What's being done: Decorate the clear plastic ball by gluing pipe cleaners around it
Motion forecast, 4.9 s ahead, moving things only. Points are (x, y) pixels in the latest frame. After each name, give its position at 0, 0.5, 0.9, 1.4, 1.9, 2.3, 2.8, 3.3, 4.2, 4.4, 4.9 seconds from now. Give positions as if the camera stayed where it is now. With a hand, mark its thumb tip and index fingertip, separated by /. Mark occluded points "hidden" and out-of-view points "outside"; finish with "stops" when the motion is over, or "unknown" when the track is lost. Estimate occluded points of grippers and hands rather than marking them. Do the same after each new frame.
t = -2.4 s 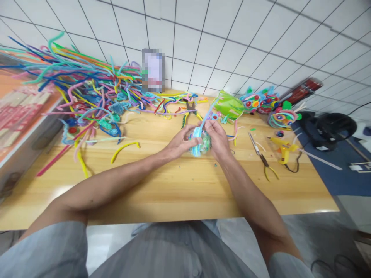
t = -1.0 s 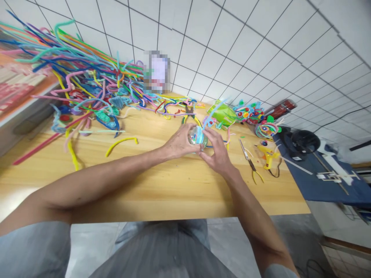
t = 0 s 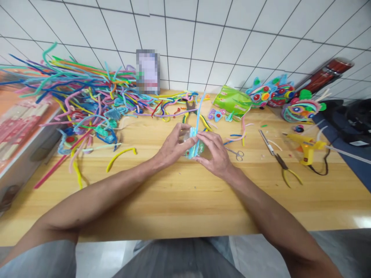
light blue pipe cleaner: (199, 114) (198, 117) (201, 117) (200, 117) (203, 114) (205, 117) (203, 115) (218, 122) (220, 127) (221, 126) (218, 128)
left hand: (196, 137)/(191, 130) (197, 140)/(191, 131) (198, 144)/(191, 130) (199, 144)/(192, 127) (199, 153)/(196, 128) (199, 153)/(196, 128) (200, 152)/(198, 130) (203, 157)/(204, 134) (202, 163)/(210, 137) (200, 163)/(210, 135) (204, 158)/(204, 134)
right hand: (192, 157)/(194, 134) (191, 157)/(192, 134) (193, 159)/(195, 133) (192, 157)/(194, 136) (194, 156)/(195, 137) (195, 155)/(196, 134) (194, 157)/(196, 137) (205, 145)/(202, 136) (204, 140)/(203, 132) (205, 141)/(204, 133) (202, 147)/(202, 139)

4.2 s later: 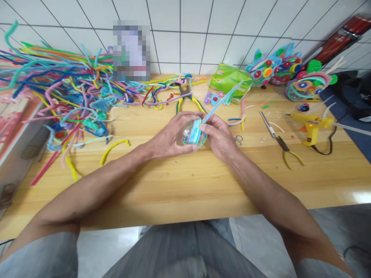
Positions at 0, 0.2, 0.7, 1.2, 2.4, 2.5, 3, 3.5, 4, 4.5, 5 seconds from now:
light blue pipe cleaner: (215, 109) (215, 108) (213, 110) (217, 115) (217, 119) (213, 120) (212, 121) (212, 122) (209, 124) stops
left hand: (198, 150)/(204, 121) (196, 150)/(204, 119) (200, 145)/(198, 119) (199, 150)/(200, 122) (199, 150)/(197, 118) (199, 146)/(195, 119) (198, 147)/(200, 123) (200, 145)/(196, 121) (199, 149)/(198, 122) (198, 147)/(198, 120) (199, 142)/(198, 120)
right hand: (198, 125)/(198, 117) (199, 126)/(198, 118) (196, 133)/(196, 125) (200, 130)/(203, 127) (198, 134)/(202, 129) (198, 134)/(202, 129) (200, 129)/(202, 128) (200, 130)/(203, 128) (199, 132)/(203, 129) (200, 128)/(203, 128) (200, 129)/(201, 131)

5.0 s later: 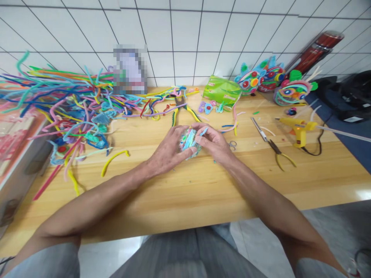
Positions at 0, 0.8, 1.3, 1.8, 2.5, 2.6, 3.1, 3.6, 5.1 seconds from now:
clear plastic ball with pipe cleaner bands: (190, 141) (190, 142) (189, 142) (189, 142) (188, 141) (189, 141) (187, 142) (181, 132) (175, 138)
light blue pipe cleaner: (201, 134) (200, 135) (195, 136) (192, 141) (191, 139) (192, 139) (189, 139) (174, 137) (174, 148)
left hand: (195, 150)/(193, 129) (193, 151)/(194, 130) (193, 149)/(193, 132) (193, 154)/(192, 133) (194, 149)/(192, 131) (194, 150)/(193, 131) (194, 149)/(189, 130) (174, 119)/(175, 118) (162, 124)/(183, 122)
right hand: (194, 138)/(196, 139) (195, 139)/(197, 141) (194, 138)/(197, 138) (194, 139)/(198, 139) (193, 140)/(198, 138) (192, 141)/(198, 139) (192, 142)/(196, 138) (195, 138)/(198, 125) (190, 156)/(209, 134)

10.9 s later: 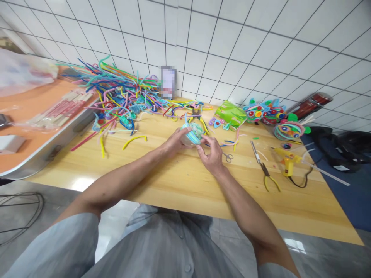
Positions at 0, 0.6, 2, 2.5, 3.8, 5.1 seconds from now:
light blue pipe cleaner: (191, 137) (193, 135) (193, 136) (197, 127) (193, 143) (197, 138)
right hand: (198, 145)/(200, 134) (198, 144)/(200, 134) (203, 142)/(204, 134) (209, 135)/(210, 130) (192, 153)/(199, 131) (196, 144)/(201, 129)

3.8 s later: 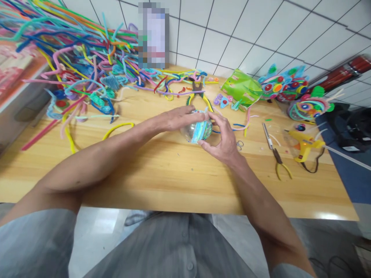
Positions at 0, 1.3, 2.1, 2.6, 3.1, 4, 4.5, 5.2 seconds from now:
clear plastic ball with pipe cleaner bands: (197, 127) (203, 123) (203, 127) (203, 127) (203, 126) (197, 112) (198, 117) (202, 120)
light blue pipe cleaner: (198, 130) (203, 124) (201, 128) (201, 127) (201, 126) (193, 111) (194, 117) (200, 120)
left hand: (203, 117)/(196, 117) (203, 138)/(214, 115) (199, 139)/(213, 119) (201, 139)/(215, 119) (203, 140)/(214, 119) (199, 113)/(200, 100) (202, 124)/(203, 105) (200, 133)/(210, 110)
right hand: (196, 144)/(206, 114) (202, 132)/(207, 111) (208, 126)/(207, 113) (203, 131)/(206, 112) (203, 131)/(205, 110) (202, 125)/(208, 104) (200, 133)/(208, 113) (202, 126)/(212, 119)

